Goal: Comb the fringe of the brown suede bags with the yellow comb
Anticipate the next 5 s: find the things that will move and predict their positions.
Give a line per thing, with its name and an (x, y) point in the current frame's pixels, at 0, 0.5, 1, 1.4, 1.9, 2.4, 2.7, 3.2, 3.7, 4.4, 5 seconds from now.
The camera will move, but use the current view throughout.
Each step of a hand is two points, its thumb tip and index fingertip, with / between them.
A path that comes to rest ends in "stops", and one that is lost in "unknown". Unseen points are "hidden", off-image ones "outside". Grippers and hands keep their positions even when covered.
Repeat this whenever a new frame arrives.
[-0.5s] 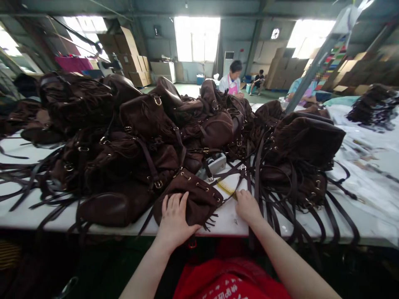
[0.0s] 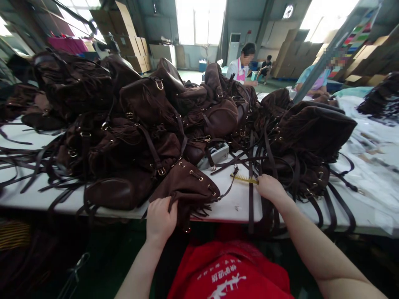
brown suede fringed bag: (186, 191) (167, 190) (172, 197) (175, 202) (173, 195) (193, 209) (194, 224) (198, 221) (191, 230) (205, 241) (210, 240)
yellow wide-tooth comb: (244, 179) (260, 157) (210, 174) (190, 164) (198, 170) (218, 168) (215, 179) (219, 198) (224, 194) (231, 189) (215, 175)
left hand: (175, 201)/(173, 202) (157, 207)/(160, 202) (161, 224)/(165, 221) (158, 195)/(154, 184) (195, 194)/(199, 187) (203, 185)/(205, 170) (194, 187)/(191, 176) (194, 218)/(190, 208) (201, 234)/(198, 231) (205, 173)/(217, 194) (228, 231)/(230, 225)
right hand: (260, 184)/(259, 185) (258, 174)/(255, 173) (206, 200)/(206, 186) (193, 188)/(190, 180) (195, 198)/(193, 189) (208, 191)/(206, 204) (209, 201)/(207, 215) (211, 224)/(212, 235) unknown

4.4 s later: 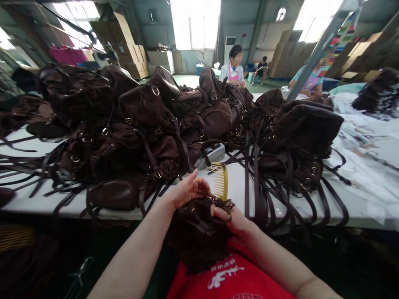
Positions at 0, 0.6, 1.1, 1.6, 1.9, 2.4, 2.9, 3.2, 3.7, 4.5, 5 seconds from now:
brown suede fringed bag: (201, 234) (207, 233) (207, 231) (209, 231) (211, 228) (213, 227) (217, 226) (219, 226) (223, 224) (231, 233) (228, 223)
yellow wide-tooth comb: (221, 183) (206, 173) (219, 176) (210, 199) (211, 189) (222, 178) (212, 192) (218, 179) (236, 164) (255, 165) (216, 195)
left hand: (199, 170)/(211, 190) (222, 224)/(225, 219) (215, 211)/(217, 216) (216, 211)/(213, 229) (219, 211)/(217, 217) (211, 207)/(215, 211) unknown
right hand: (212, 208)/(214, 215) (205, 192)/(209, 197) (229, 186)/(226, 192) (222, 205)/(226, 208) (222, 192)/(226, 195) (234, 187)/(228, 192) (227, 201)/(227, 202) (226, 183)/(229, 187) (244, 174)/(238, 181) (256, 172)/(252, 178) (230, 202)/(229, 203)

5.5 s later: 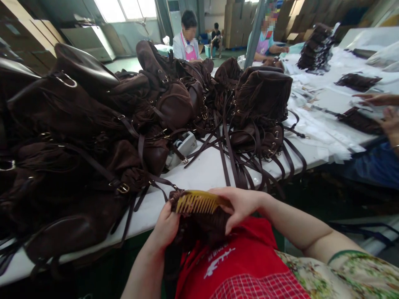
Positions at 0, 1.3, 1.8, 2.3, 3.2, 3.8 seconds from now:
brown suede fringed bag: (203, 223) (195, 221) (193, 221) (201, 228) (208, 224) (203, 227)
yellow wide-tooth comb: hidden (163, 163) (175, 185) (175, 184) (190, 196) (189, 203)
left hand: (190, 197)/(190, 202) (185, 192)/(184, 186) (181, 189)/(186, 188) (197, 199)/(200, 208) (199, 200)/(204, 198) (202, 210)/(207, 209)

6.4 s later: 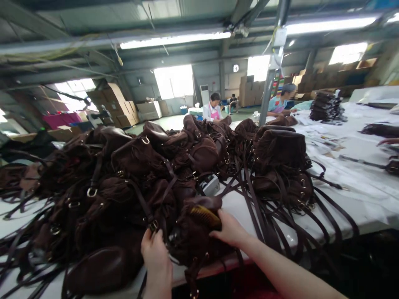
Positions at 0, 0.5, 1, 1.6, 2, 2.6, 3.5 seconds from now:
brown suede fringed bag: (198, 233) (201, 232) (205, 261) outside outside outside (216, 298)
yellow wide-tooth comb: (206, 216) hidden hidden (218, 222) (215, 231) (213, 252) (225, 244)
right hand: (213, 234)/(213, 216) (213, 259)/(208, 264) unknown

